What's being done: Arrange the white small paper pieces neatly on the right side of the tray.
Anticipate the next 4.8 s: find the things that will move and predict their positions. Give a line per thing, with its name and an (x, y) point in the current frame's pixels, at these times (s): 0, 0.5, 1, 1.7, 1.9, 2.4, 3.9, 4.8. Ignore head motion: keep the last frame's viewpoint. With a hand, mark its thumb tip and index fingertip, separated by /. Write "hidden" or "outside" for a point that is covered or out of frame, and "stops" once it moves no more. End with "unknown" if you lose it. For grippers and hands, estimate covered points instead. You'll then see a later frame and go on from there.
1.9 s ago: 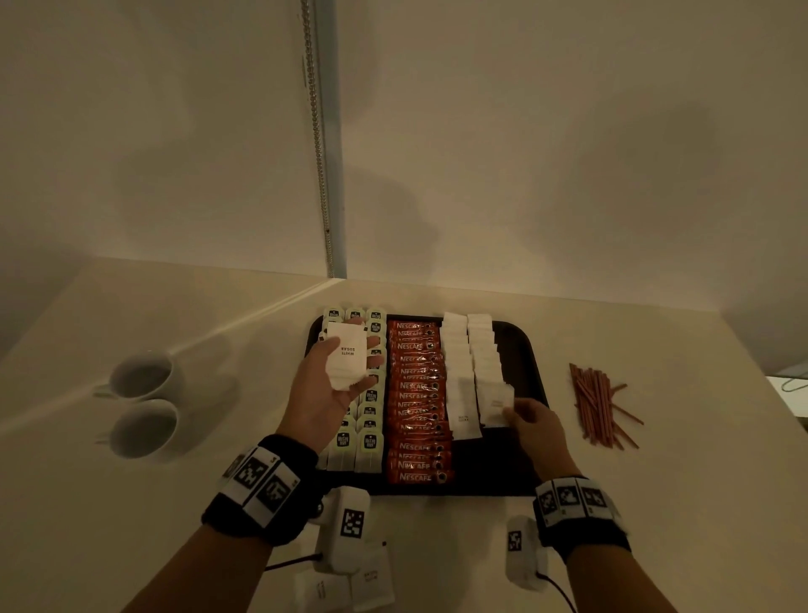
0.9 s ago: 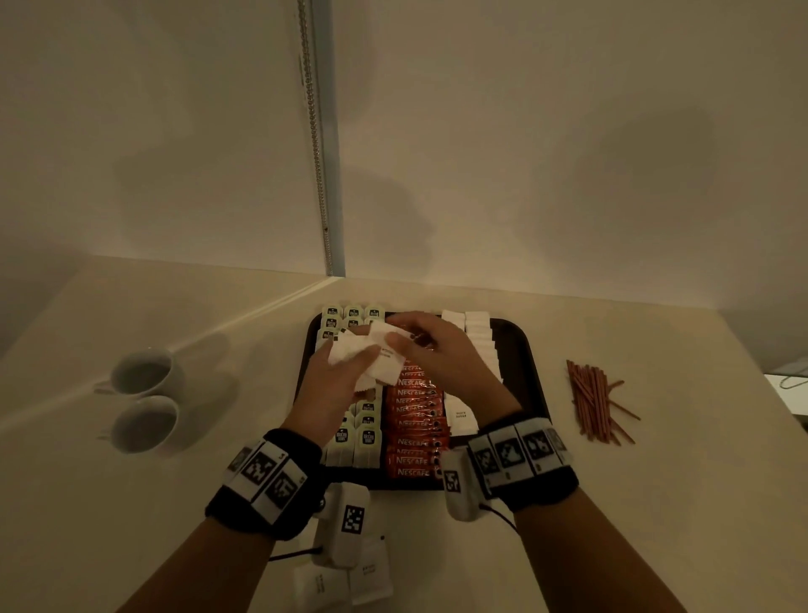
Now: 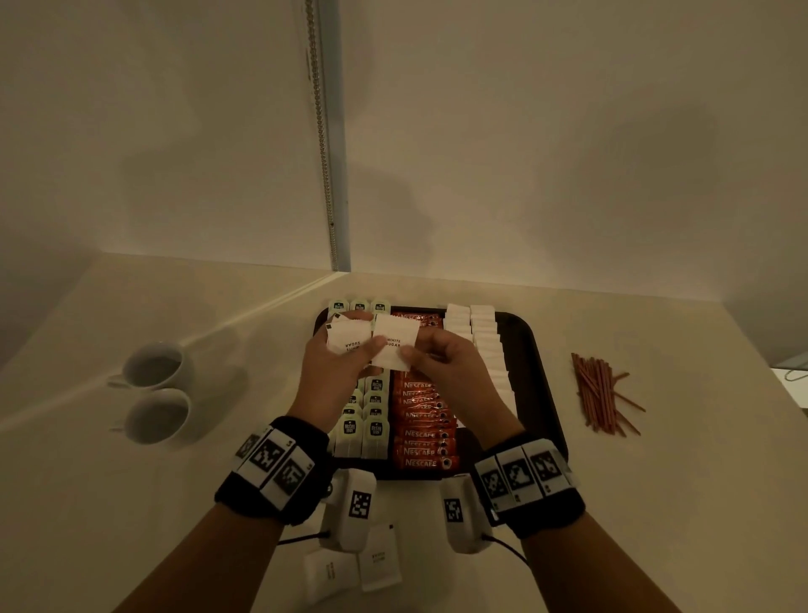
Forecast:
white sugar packet: (394, 343) (472, 375) (469, 419) stops
white sugar packet: (348, 337) (350, 332) (355, 337) (395, 337) (398, 339) (431, 343) hidden (499, 423)
white sugar packet: hidden hidden hidden (351, 338) (350, 337) (367, 346) (396, 347) (453, 346)
left hand: (380, 338)/(371, 318) (342, 323)/(357, 309) (348, 329)/(360, 315) (391, 343)/(380, 327) (382, 338)/(377, 330) (365, 332)/(376, 323) (394, 343)/(395, 332) (386, 364)/(383, 349)
right hand: (405, 348)/(401, 338) (484, 380)/(482, 372) (480, 421)/(487, 416) (402, 329)/(399, 327) (402, 353)/(403, 337) (441, 352)/(439, 350) (410, 348)/(406, 343) (466, 360)/(462, 356)

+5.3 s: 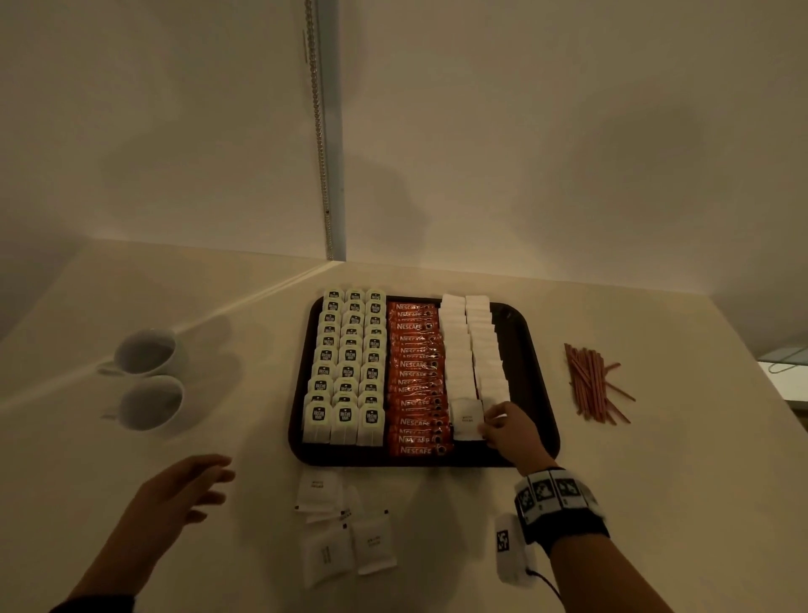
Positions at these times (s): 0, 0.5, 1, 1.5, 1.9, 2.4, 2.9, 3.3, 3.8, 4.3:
white sugar packet: hidden hidden hidden hidden hidden (333, 422) (401, 370) (421, 352) (437, 332) (454, 325)
bunch of white sugar packets: (342, 528) (342, 528) (303, 564) (258, 561) (186, 508) (233, 455) (362, 357) (388, 328) (420, 308) (421, 328)
left hand: (214, 473)/(230, 468) (249, 482)/(256, 474) (346, 489)/(292, 453) (305, 491)/(282, 459) (256, 459)/(263, 450) (336, 376)/(356, 375) (399, 346)/(402, 331) (397, 318)/(398, 312) (422, 324)/(420, 304) (419, 325)/(417, 312)
right hand: (479, 427)/(486, 419) (451, 408)/(463, 406) (359, 563)/(360, 494) (309, 577)/(314, 531) (315, 549)/(309, 505) (335, 416)/(328, 376) (419, 341)/(427, 321) (443, 340)/(437, 341) (437, 344)/(432, 329) (459, 337)/(459, 333)

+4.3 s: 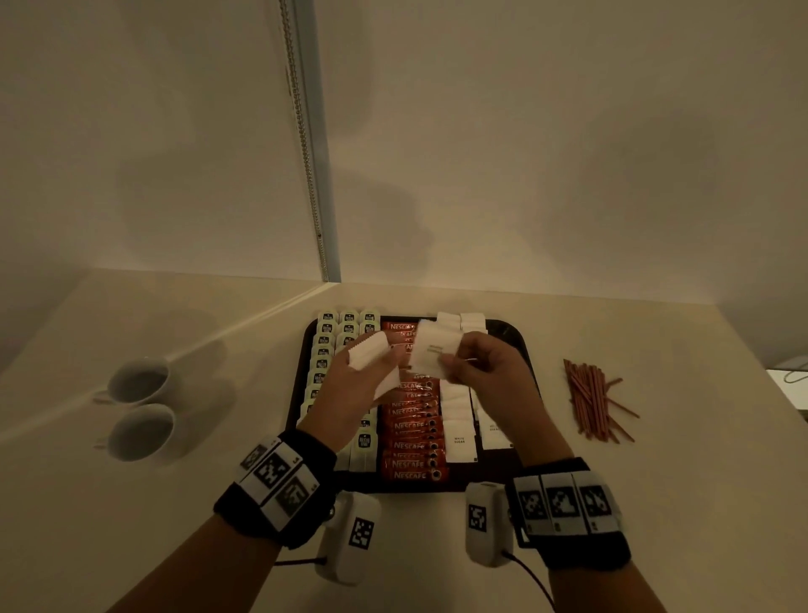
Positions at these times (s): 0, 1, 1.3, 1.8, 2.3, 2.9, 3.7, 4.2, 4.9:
white sugar packet: (436, 349) (497, 437) (489, 446) (489, 446) (489, 446) (489, 446) (489, 446) hidden hidden
white sugar packet: hidden (365, 374) (391, 378) (398, 358) (462, 418) (460, 449) stops
white sugar packet: hidden hidden (361, 359) (351, 360) (341, 375) (345, 374) (438, 362) (498, 443) (493, 452)
white sugar packet: hidden hidden hidden hidden hidden hidden (347, 369) (347, 377) (386, 367)
bunch of white sugar packets: (375, 361) (354, 369) hidden hidden hidden hidden hidden hidden hidden
left hand: (402, 349)/(402, 335) (362, 362)/(374, 337) (386, 359)/(389, 336) (384, 361)/(374, 334) (342, 361)/(353, 342) (340, 364)/(356, 346) (345, 349)/(360, 338) (341, 354)/(361, 347) (375, 362)/(381, 354)
right hand: (445, 360)/(445, 355) (504, 434)/(519, 422) (414, 366)/(409, 357) (407, 368)/(409, 363) (476, 415)/(476, 410) (467, 446)/(481, 438) (445, 367)/(446, 370) (506, 447)/(516, 437) (428, 369)/(424, 366)

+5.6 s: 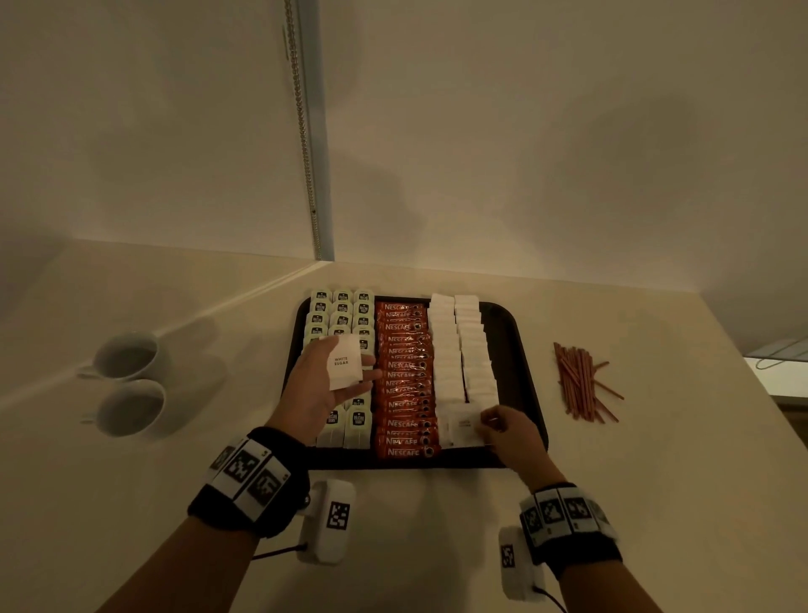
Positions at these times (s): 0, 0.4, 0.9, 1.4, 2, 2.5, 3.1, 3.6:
white sugar packet: (343, 361) (340, 361) (367, 350) (463, 367) (490, 435) stops
left hand: (338, 334)/(355, 337) (332, 341)/(353, 339) (357, 340)/(362, 341) (335, 371)/(346, 372) (196, 489)/(213, 485) unknown
right hand: (475, 425)/(478, 418) (466, 436)/(472, 429) (423, 372)/(426, 371) (474, 376)/(473, 375) (499, 442)/(508, 436) unknown

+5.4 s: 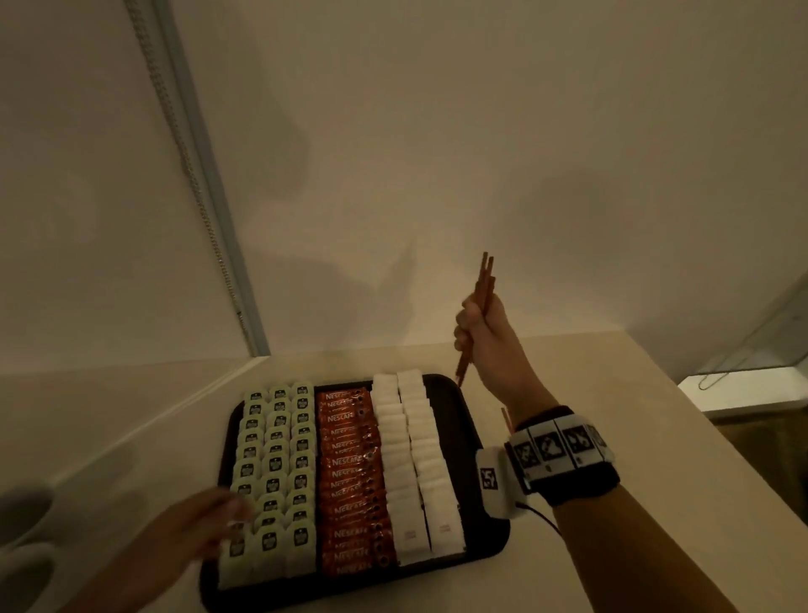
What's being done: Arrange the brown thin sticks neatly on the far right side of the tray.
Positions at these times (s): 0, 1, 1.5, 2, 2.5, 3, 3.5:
bundle of brown stir sticks: hidden (235, 387) (266, 457) (260, 408) (367, 416) hidden hidden

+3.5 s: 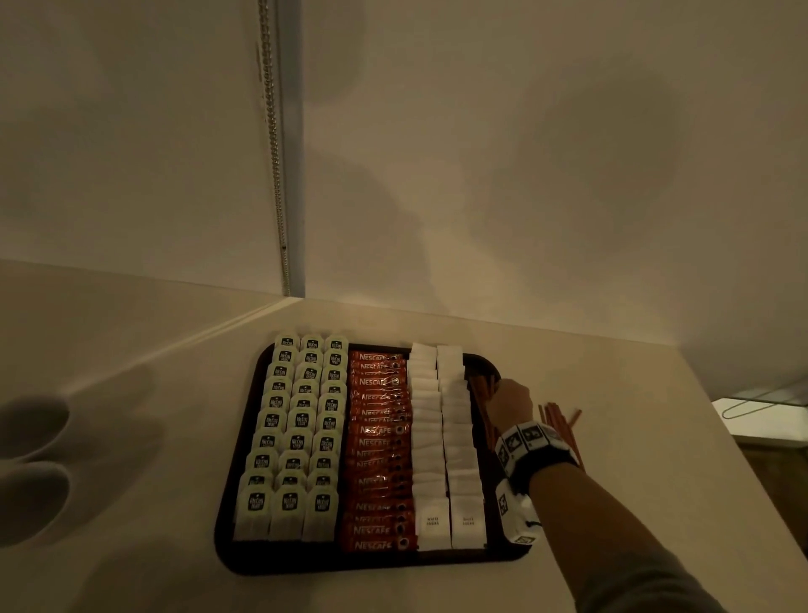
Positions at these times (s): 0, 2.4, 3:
bundle of brown stir sticks: (563, 436) hidden (365, 349)

